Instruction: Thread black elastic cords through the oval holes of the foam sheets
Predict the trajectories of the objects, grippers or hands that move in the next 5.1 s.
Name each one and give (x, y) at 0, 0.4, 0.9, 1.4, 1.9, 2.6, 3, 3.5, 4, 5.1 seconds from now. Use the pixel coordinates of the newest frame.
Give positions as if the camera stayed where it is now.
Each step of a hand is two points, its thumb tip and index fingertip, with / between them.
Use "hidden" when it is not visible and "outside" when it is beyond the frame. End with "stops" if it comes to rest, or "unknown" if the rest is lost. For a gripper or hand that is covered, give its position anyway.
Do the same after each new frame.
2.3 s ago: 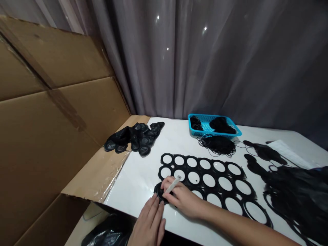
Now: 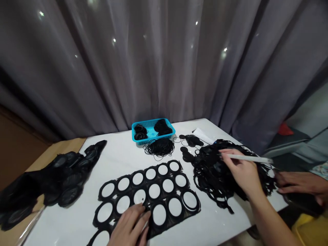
white tweezers: (246, 158) (208, 195) (209, 201) (216, 186) (222, 172) (208, 221) (218, 175) (211, 230) (213, 159) (207, 203)
black fabric ring: (190, 200) (190, 201) (188, 199) (189, 199) (201, 180) (202, 181) hidden hidden hidden hidden
black fabric ring: hidden hidden hidden hidden (189, 199) (189, 198) (202, 181) (202, 181) hidden hidden
thin black elastic loop: hidden hidden hidden hidden hidden hidden (190, 201) (190, 201) (190, 201) (171, 193)
left hand: (147, 227)/(152, 214) (178, 224)/(187, 202) (181, 224)/(190, 207) (179, 221)/(189, 208) (179, 221)/(189, 209) (177, 221)/(189, 207) (177, 220)/(190, 209) (176, 220)/(190, 209) (180, 222)/(190, 212) (172, 197)/(168, 190)
right hand: (222, 154)/(220, 155) (191, 194)/(195, 200) (194, 201)/(198, 208) (192, 208)/(188, 210) (208, 167)/(205, 169) (193, 209)/(189, 211) (201, 172)/(199, 176) (194, 211)/(189, 212) (197, 160)/(202, 164) (180, 201)/(181, 209)

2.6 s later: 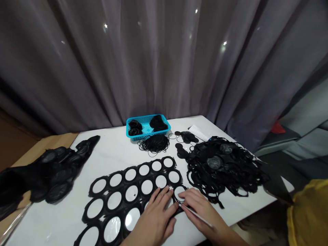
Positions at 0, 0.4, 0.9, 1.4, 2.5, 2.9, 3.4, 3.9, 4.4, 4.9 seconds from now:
white tweezers: (198, 217) (210, 172) (200, 226) (206, 157) (196, 200) (193, 206) (174, 222) (193, 205) (192, 213) (192, 214)
black fabric ring: (181, 194) (194, 178) (194, 178) hidden hidden hidden hidden hidden hidden hidden
thin black elastic loop: hidden (181, 198) (181, 198) (181, 198) (161, 190) (159, 192) (156, 192) (157, 194) stops
left hand: (168, 217)/(180, 204) (167, 216)/(181, 206) (167, 216)/(181, 205) (170, 218)/(181, 208) (161, 195)/(159, 187) (158, 195)/(157, 187) (153, 195)/(157, 180) (155, 195)/(151, 181) (157, 197)/(154, 186) (158, 201)/(153, 187)
right hand: (184, 205)/(180, 207) (193, 169)/(191, 173) (185, 207)/(179, 208) (190, 157)/(195, 162) (170, 198)/(171, 206) (166, 199)/(166, 207) (164, 203)/(157, 207) (166, 197)/(163, 199) (165, 201)/(160, 202) (167, 198)/(163, 202)

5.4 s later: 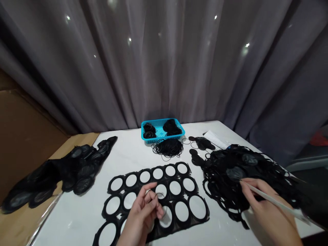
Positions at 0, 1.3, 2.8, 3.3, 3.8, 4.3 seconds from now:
white tweezers: (274, 201) (181, 120) (164, 145) (154, 125) (171, 130) (194, 163)
thin black elastic loop: (155, 195) (135, 174) (152, 163) (148, 134) hidden hidden
left hand: (158, 194)/(157, 185) (136, 173)/(139, 171) (139, 173)/(139, 171) (129, 170)/(131, 169) (144, 177)/(146, 175) (183, 196)/(185, 177)
right hand: (241, 183)/(241, 184) (173, 125)/(177, 125) (152, 155)/(160, 154) (145, 129)/(147, 129) (160, 137)/(164, 137) (184, 169)/(187, 170)

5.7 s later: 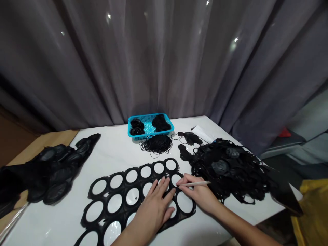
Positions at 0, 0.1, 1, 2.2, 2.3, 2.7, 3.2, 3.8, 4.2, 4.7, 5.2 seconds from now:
white tweezers: (194, 184) (193, 185) (191, 194) (188, 174) (189, 173) (188, 205) (179, 183) (177, 189) (178, 197) (169, 168) (169, 172)
thin black elastic loop: (177, 182) (176, 182) (176, 184) (168, 183) (167, 185) (171, 209) hidden hidden hidden hidden hidden
left hand: (169, 207)/(177, 190) (169, 206)/(176, 189) (168, 206)/(178, 190) (170, 188)/(165, 167) (168, 184)/(164, 168) (164, 204)/(165, 191) (158, 216)/(163, 197) (157, 216)/(164, 198) (155, 217)/(164, 197) (160, 201)/(160, 181) (159, 200)/(161, 181)
right hand: (180, 185)/(180, 188) (180, 186)/(180, 188) (179, 189)/(179, 193) (172, 184)/(178, 186) (172, 186)/(178, 185) (187, 224)/(184, 215) (166, 189)/(172, 193) (168, 193)/(171, 196) (171, 182)/(166, 181) (161, 173)/(166, 175) (161, 176)/(163, 179)

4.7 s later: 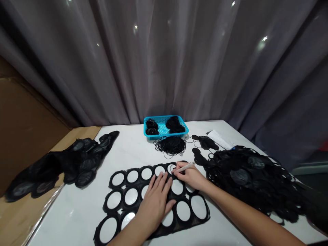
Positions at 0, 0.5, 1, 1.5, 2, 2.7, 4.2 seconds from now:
white tweezers: (183, 168) (183, 172) (197, 146) (170, 170) (170, 186) (172, 147) (142, 175)
thin black elastic loop: (173, 169) (172, 169) (189, 142) hidden hidden hidden hidden
thin black elastic loop: hidden hidden hidden (159, 172) (159, 172) (164, 155) hidden
left hand: (173, 199)/(174, 180) (172, 199)/(174, 180) (171, 200)/(174, 179) (161, 199)/(162, 182) (160, 201)/(161, 182) (154, 202)/(152, 181) (133, 206)/(132, 189)
right hand: (175, 172)/(180, 175) (175, 175)/(177, 179) (189, 145)/(192, 149) (162, 176)/(166, 179) (162, 182)/(161, 182) (165, 151)/(169, 154) (134, 184)/(137, 185)

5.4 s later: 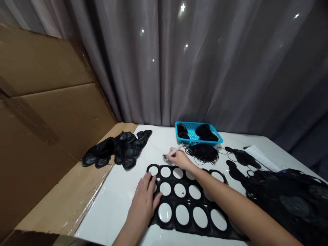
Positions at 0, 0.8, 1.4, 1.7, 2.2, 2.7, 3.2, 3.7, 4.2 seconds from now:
white tweezers: (174, 151) (161, 172) (176, 145) (165, 178) (162, 189) (175, 155) (178, 189) (179, 192) (177, 206)
thin black elastic loop: hidden (152, 172) (166, 153) hidden hidden hidden hidden hidden hidden
thin black elastic loop: hidden hidden hidden (153, 186) (150, 188) (170, 150) hidden hidden hidden
left hand: (159, 191)/(157, 176) (158, 192)/(155, 178) (156, 192)/(153, 178) (155, 210)/(154, 197) (155, 212)/(154, 196) (153, 211)/(154, 197) (168, 217)/(168, 199) stops
right hand: (168, 157)/(171, 158) (156, 177)/(156, 178) (170, 150)/(171, 152) (157, 186)/(160, 188) (155, 195)/(157, 197) (171, 153)/(169, 155) (170, 195)/(170, 197) (171, 196)/(171, 199) (170, 191)/(167, 193)

